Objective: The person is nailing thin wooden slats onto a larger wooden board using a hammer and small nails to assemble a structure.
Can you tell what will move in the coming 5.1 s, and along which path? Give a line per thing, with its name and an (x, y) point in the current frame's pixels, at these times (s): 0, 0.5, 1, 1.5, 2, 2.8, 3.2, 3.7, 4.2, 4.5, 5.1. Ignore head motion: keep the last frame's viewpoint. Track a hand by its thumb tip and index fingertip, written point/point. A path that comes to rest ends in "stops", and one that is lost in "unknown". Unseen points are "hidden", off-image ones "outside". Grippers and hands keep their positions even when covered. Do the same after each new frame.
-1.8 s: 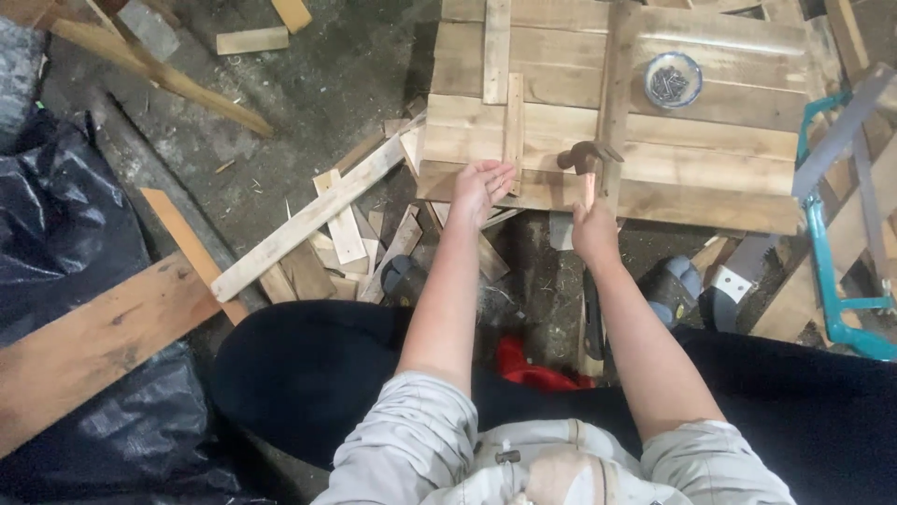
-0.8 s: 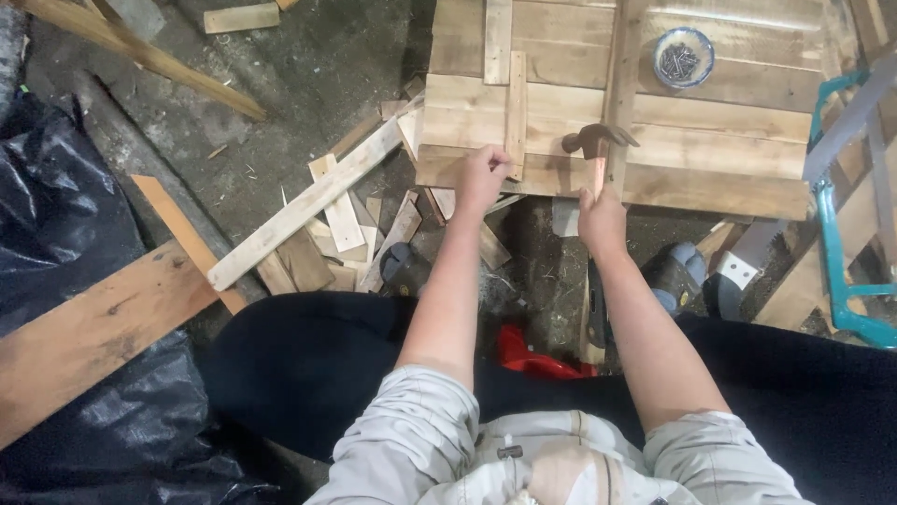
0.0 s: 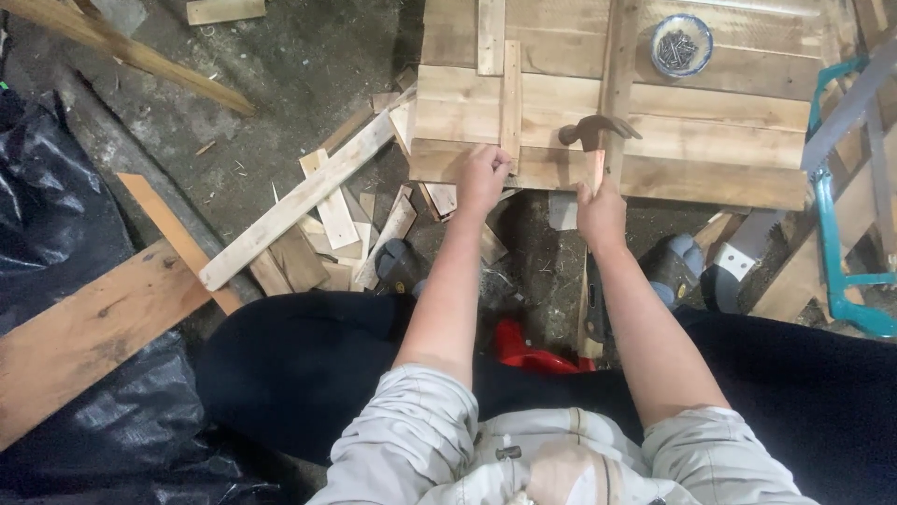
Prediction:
claw hammer: (594, 213) (597, 216) (597, 234) (594, 233) (590, 228) (585, 234) (584, 235) (617, 229) (607, 166) (583, 173) (555, 220)
left hand: (509, 167)/(508, 165) (514, 176)/(511, 174) (505, 180)/(514, 174) (503, 184)/(516, 178) (501, 186)/(516, 176) (500, 194)/(516, 190) (512, 191)/(511, 190) (499, 188)/(517, 175) (511, 187)/(517, 176) (511, 192)/(519, 172) (505, 185)/(520, 169)
right hand: (586, 181)/(594, 186) (586, 187)/(596, 193) (580, 221)/(591, 229) (579, 223)/(589, 228) (575, 218)/(588, 223) (573, 229)/(587, 232) (571, 231)/(587, 235) (591, 210)/(591, 180) (571, 191)/(566, 156) (551, 184)/(551, 181) (566, 215)/(537, 208)

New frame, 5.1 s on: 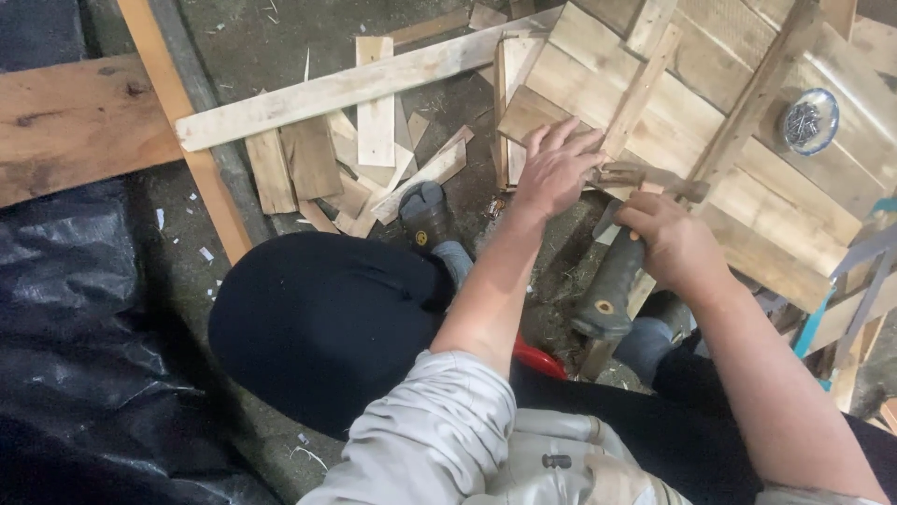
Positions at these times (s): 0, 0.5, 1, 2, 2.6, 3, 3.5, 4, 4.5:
claw hammer: (631, 238) (645, 158) (627, 145) (658, 108) (607, 169) (606, 177) (617, 145) (613, 127) (619, 134)
left hand: (582, 167)/(605, 157) (584, 168)/(610, 162) (593, 181)/(606, 162) (612, 181)/(606, 169) (606, 183)/(602, 163) (601, 169)/(595, 159) (601, 185)/(603, 165) stops
right hand: (644, 238)/(620, 217) (656, 190)/(652, 170) (623, 180)/(631, 161) (655, 142)/(654, 122) (633, 191)/(615, 161) (630, 190)/(621, 172) (631, 176)/(634, 160) (626, 166)/(622, 147) (627, 171)/(627, 155)

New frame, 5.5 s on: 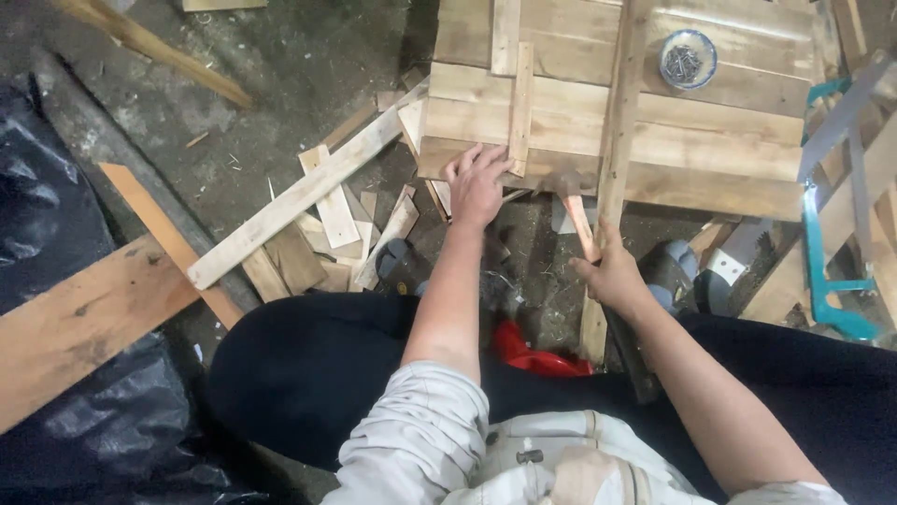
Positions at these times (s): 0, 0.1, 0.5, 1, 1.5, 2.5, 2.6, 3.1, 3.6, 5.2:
claw hammer: (596, 260) (595, 250) (602, 235) (565, 248) (541, 229) (555, 229) (597, 214) (836, 341) (881, 373) hidden
wooden plank panel with center batten: (621, 93) (621, 93) (621, 93) (621, 93) (621, 93) (621, 93) (621, 93) (593, 95) (596, 114) (608, 137)
small blue-rimmed bowl of nails: (687, 59) (687, 59) (687, 59) (687, 59) (687, 59) (687, 59) (687, 59) (687, 59) (661, 75) (670, 100)
left hand: (493, 180)/(510, 164) (499, 183)/(512, 165) (495, 182)/(508, 165) (494, 180)/(508, 164) (491, 182)/(505, 161) (489, 185)/(507, 166) (498, 190)/(503, 166) (582, 252)/(567, 259) (592, 250)/(575, 247) (586, 258)/(555, 250)
right hand: (566, 265)/(598, 221) (578, 248)/(590, 231) (588, 217)/(595, 178) (543, 236)/(549, 244) (531, 234)/(539, 250) (548, 228)/(547, 235) (580, 225)/(576, 224) outside outside unknown

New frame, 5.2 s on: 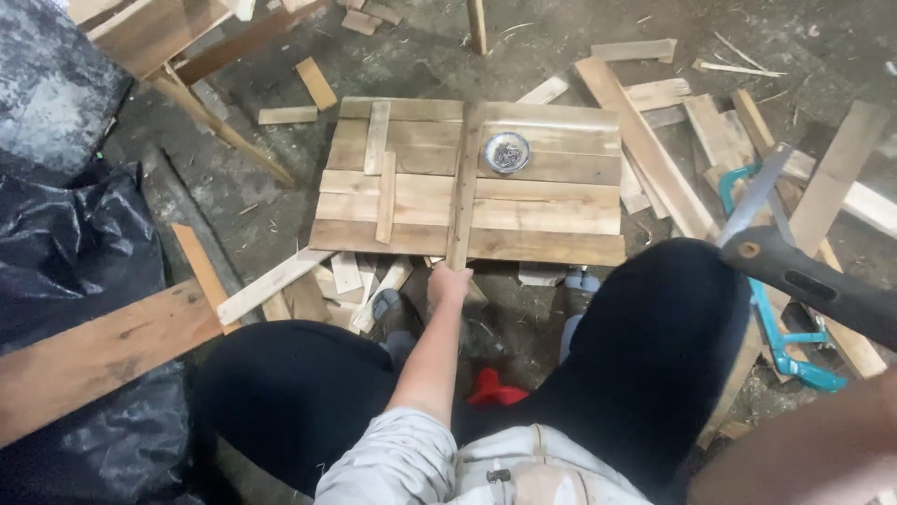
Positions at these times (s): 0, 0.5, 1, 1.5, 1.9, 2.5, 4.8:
claw hammer: hidden hidden (784, 244) (794, 230) (648, 240) (631, 274) (559, 157)
wooden plank panel with center batten: (467, 180) (464, 186) (452, 192) (473, 194) (446, 188) stops
small blue-rimmed bowl of nails: (506, 153) (503, 157) (487, 157) (512, 168) (480, 161) stops
left hand: (467, 271)/(449, 269) (463, 271)/(448, 271) (463, 273)/(450, 278) (484, 284)/(467, 285) (478, 257)/(454, 256) (452, 208)/(441, 185) (260, 287)/(260, 267)

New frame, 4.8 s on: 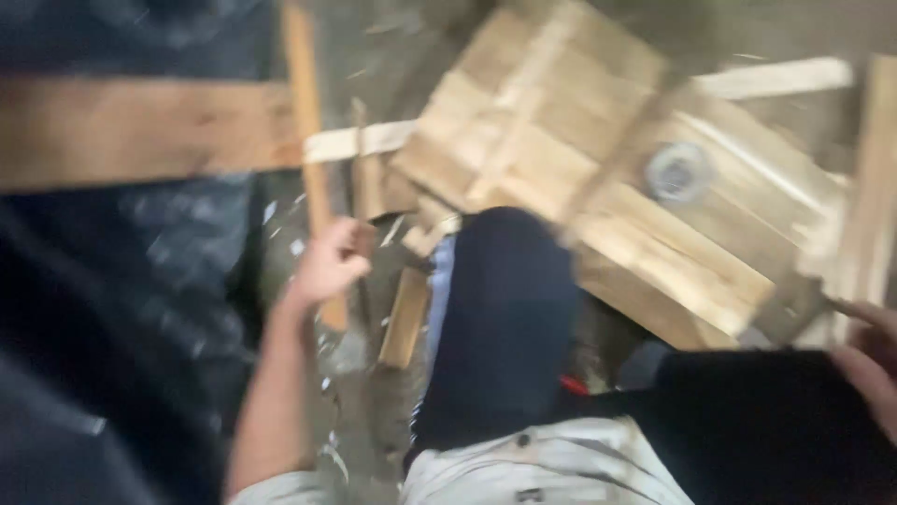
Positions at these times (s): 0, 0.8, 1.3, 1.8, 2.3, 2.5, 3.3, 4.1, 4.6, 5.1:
claw hammer: (820, 309) (859, 462) (859, 462) (859, 462) hidden hidden hidden hidden hidden hidden
wooden plank panel with center batten: (603, 182) (603, 182) (603, 182) (644, 232) (645, 233) (653, 229) (707, 210) (790, 182) stops
small blue-rimmed bowl of nails: (677, 174) (677, 174) (677, 174) (677, 174) (677, 174) (677, 174) (732, 213) (758, 203) (798, 196) (798, 196)
thin brown slat with split end: (362, 189) (793, 274) (764, 258) (767, 256) (767, 256) (767, 256) (767, 256) (791, 209) (778, 210) (784, 209)
left hand: (359, 265)/(369, 237) (760, 327)/(743, 313) (723, 290)/(720, 267) (666, 257)/(655, 230) (642, 259)/(621, 232) (650, 254)/(631, 233) (722, 244)/(726, 180) (718, 241)/(723, 175) (732, 222)/(735, 190) (732, 218)/(730, 190)
right hand: (841, 356)/(841, 306) outside outside outside (811, 362)/(809, 360) (806, 356)/(809, 356) (811, 296)/(838, 285) (780, 220)/(796, 181) (766, 221)/(782, 185) (770, 218)/(787, 184)

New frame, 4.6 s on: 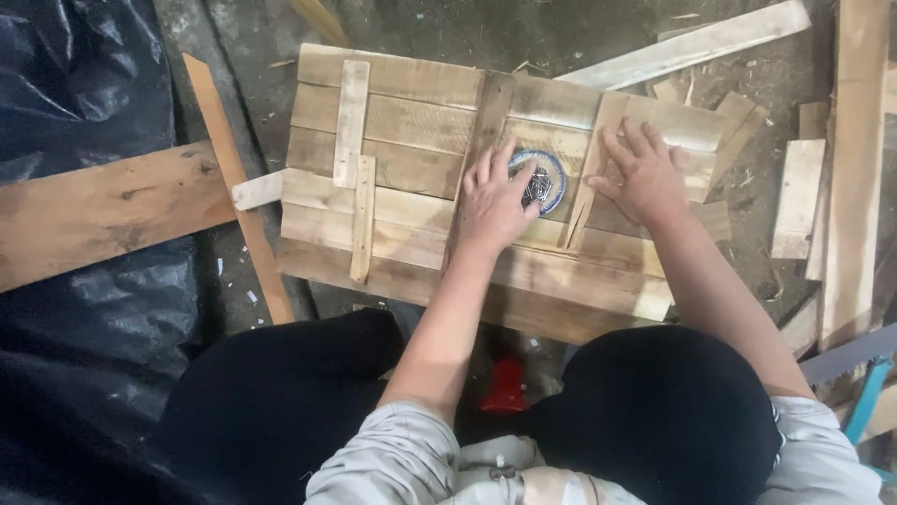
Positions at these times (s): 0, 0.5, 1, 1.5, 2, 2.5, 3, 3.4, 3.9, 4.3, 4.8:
small metal nail: hidden hidden hidden (536, 192) (533, 178) (530, 179) (572, 190) (544, 181) (532, 173) (548, 167) (603, 114)
left hand: (537, 203)/(534, 164) (535, 199)/(527, 167) (542, 202)/(537, 169) (537, 205)/(532, 193) (535, 186)/(527, 183) (533, 182)/(528, 184) (564, 192)/(560, 200) (536, 184)/(532, 179) (520, 174)/(530, 170) (542, 171)/(544, 160) (596, 123)/(599, 122)

